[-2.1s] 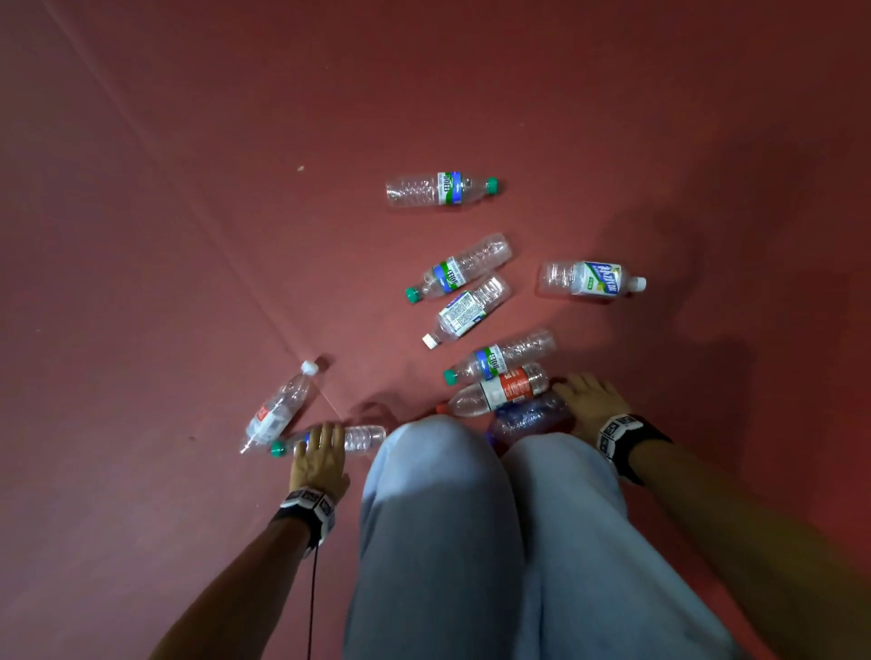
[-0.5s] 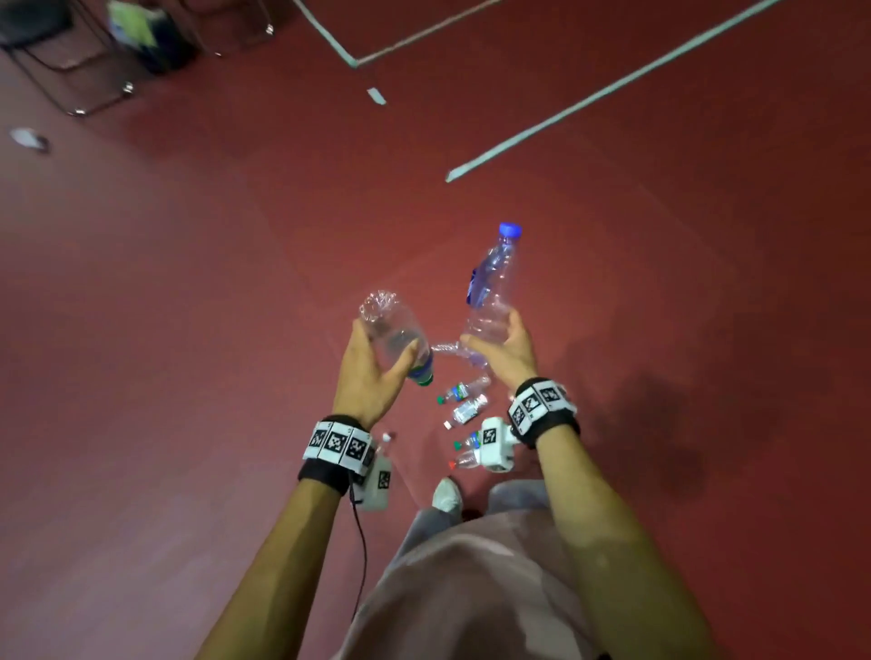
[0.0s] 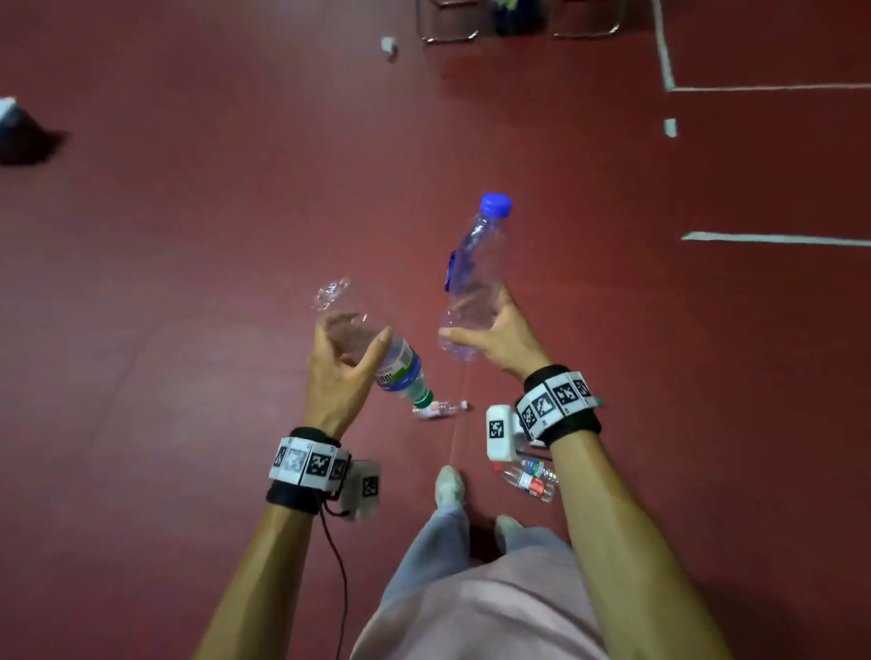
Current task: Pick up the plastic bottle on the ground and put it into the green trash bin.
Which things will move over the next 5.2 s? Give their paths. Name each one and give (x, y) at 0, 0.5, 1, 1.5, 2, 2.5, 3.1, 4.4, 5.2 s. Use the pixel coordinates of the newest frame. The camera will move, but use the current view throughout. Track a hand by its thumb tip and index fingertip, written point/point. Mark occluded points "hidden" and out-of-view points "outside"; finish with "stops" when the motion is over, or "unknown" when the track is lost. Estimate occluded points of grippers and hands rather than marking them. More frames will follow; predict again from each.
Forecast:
clear bottle with green cap: (373, 344) outside outside hidden hidden hidden hidden outside outside
bluish bottle with blue cap: (475, 276) (9, 608) outside hidden hidden hidden hidden outside hidden
left hand: (390, 332)/(361, 317) outside outside unknown
right hand: (442, 336)/(471, 293) outside/(40, 618) outside unknown

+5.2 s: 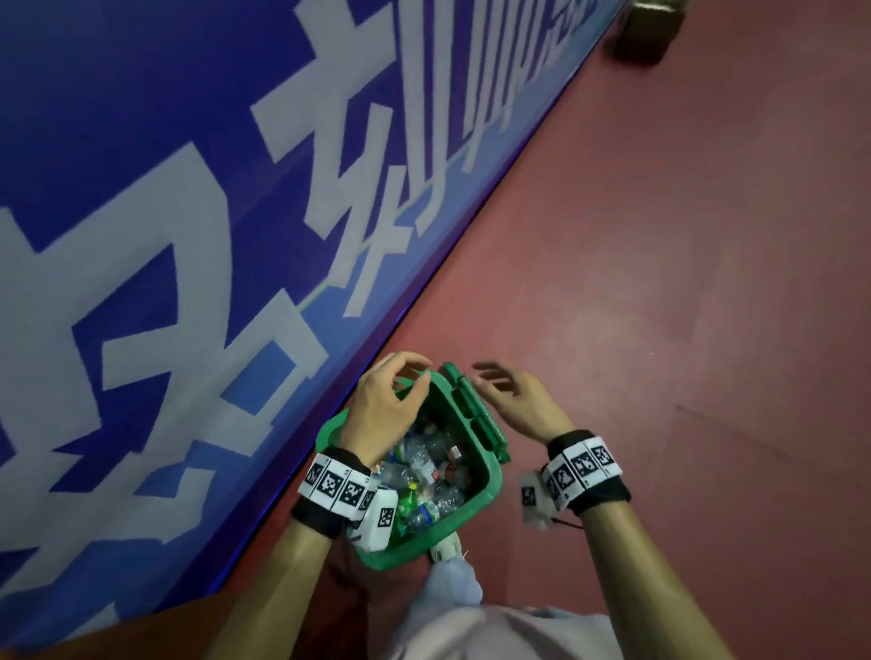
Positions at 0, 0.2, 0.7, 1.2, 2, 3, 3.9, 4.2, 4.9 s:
left hand: (426, 376)/(431, 368) (563, 395)/(568, 385) outside outside unknown
right hand: (472, 378)/(472, 369) (601, 389)/(598, 370) outside outside unknown

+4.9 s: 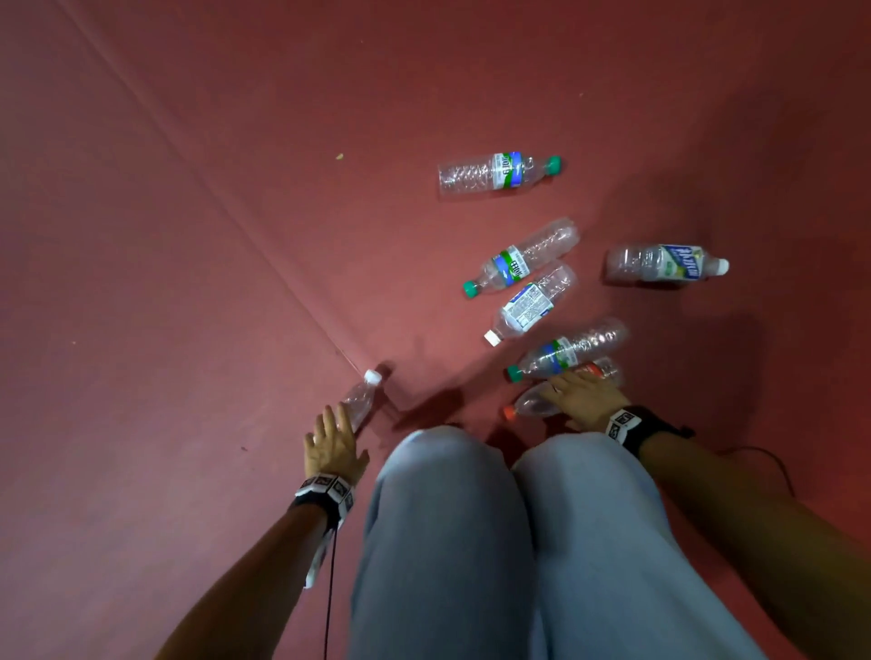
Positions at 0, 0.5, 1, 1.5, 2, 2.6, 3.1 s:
white-capped bottle with red label: (351, 410) (344, 424) (209, 504) hidden hidden hidden hidden
red-capped bottle with red label: (563, 391) (575, 391) outside hidden hidden hidden hidden
left hand: (368, 440)/(337, 404) (352, 449)/(325, 417) (215, 621)/(135, 473) unknown
right hand: (574, 417)/(542, 386) (577, 399)/(551, 366) outside/(850, 404) unknown

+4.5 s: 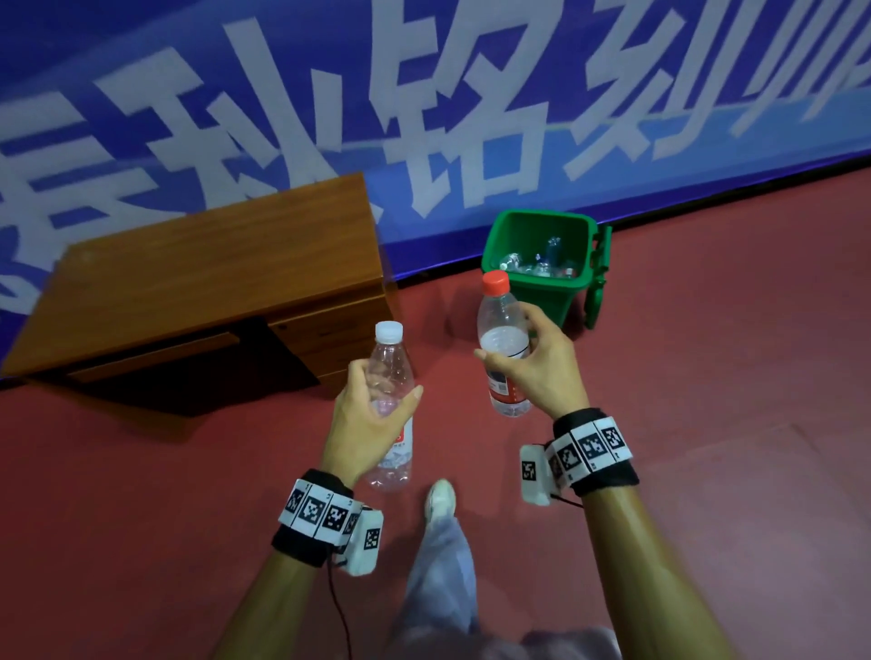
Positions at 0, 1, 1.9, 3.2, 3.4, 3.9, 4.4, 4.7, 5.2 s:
white-capped bottle with red label: (391, 406) (522, 133) (526, 216) (528, 215) (528, 215) hidden hidden hidden hidden
red-capped bottle with red label: (505, 344) (608, 142) (583, 208) (538, 191) (538, 191) hidden hidden hidden hidden
left hand: (420, 391)/(388, 369) (537, 154)/(520, 147) (524, 233)/(516, 225) (543, 89)/(543, 89) (556, 67)/(557, 66) (667, 84)/(677, 75) (825, 282)/(857, 280) outside outside
right hand: (479, 354)/(506, 309) (592, 144)/(614, 130) (574, 206)/(595, 197) (560, 95)/(565, 100) (583, 49)/(590, 51) (708, 64)/(731, 64) outside outside outside

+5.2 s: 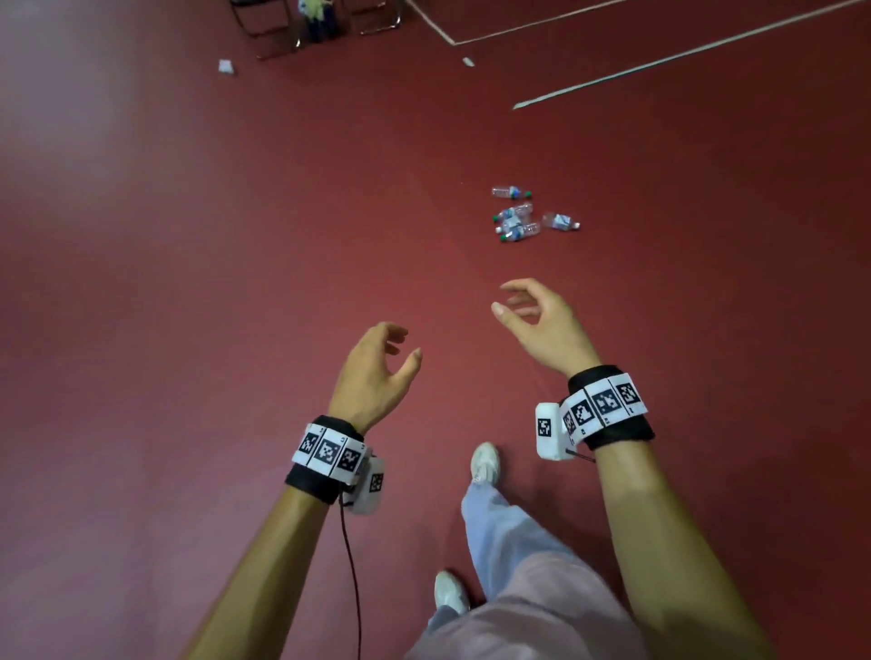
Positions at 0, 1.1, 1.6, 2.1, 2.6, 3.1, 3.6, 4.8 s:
clear bottle with green cap: (520, 233) (520, 233) (520, 233) (520, 233) (520, 233) (520, 233) (521, 232) (571, 42)
wide white-capped bottle with blue-green label: (561, 222) (561, 222) (561, 222) (561, 222) (561, 222) (561, 222) (558, 220) (620, 29)
left hand: (419, 350)/(407, 334) (472, 95)/(466, 94) (538, 41)/(536, 39) (546, 72)/(544, 67) (530, 157)/(526, 154) (524, 219)/(521, 215) (523, 230)/(517, 227) (584, 32)/(569, 43)
right hand: (495, 307)/(500, 293) (541, 78)/(548, 72) (594, 52)/(605, 51) (603, 91)/(612, 90) (606, 164)/(604, 161) (579, 214)/(572, 210) (572, 229)/(563, 226) (629, 22)/(631, 19)

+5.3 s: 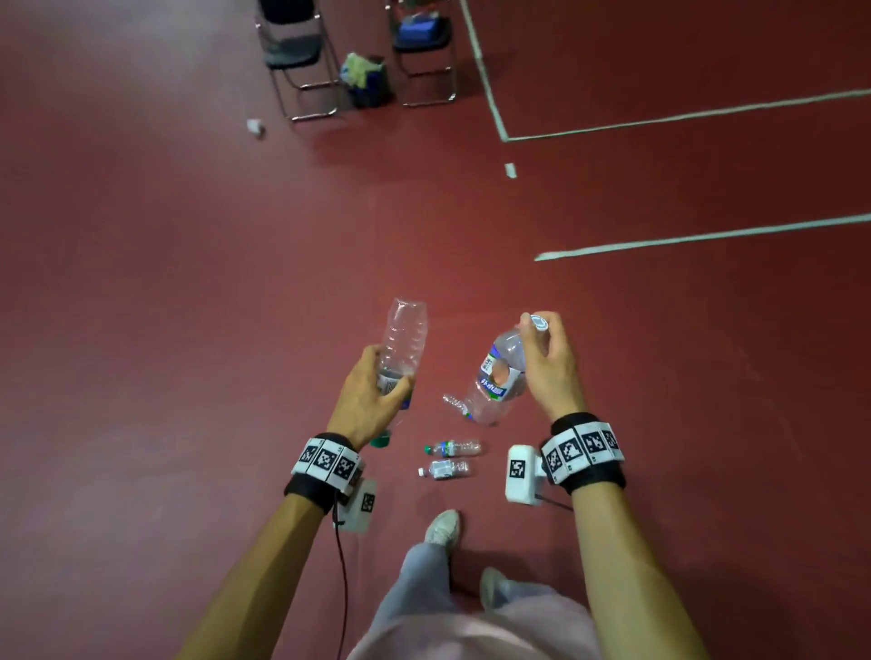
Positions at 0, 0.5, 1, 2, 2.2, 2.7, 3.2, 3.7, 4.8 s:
clear bottle with green cap: (396, 370) outside outside hidden hidden hidden hidden hidden hidden
wide white-capped bottle with blue-green label: (504, 372) (202, 548) outside hidden hidden hidden hidden hidden hidden
left hand: (414, 374)/(393, 355) outside outside unknown
right hand: (526, 320)/(526, 328) (168, 576)/(202, 487) unknown

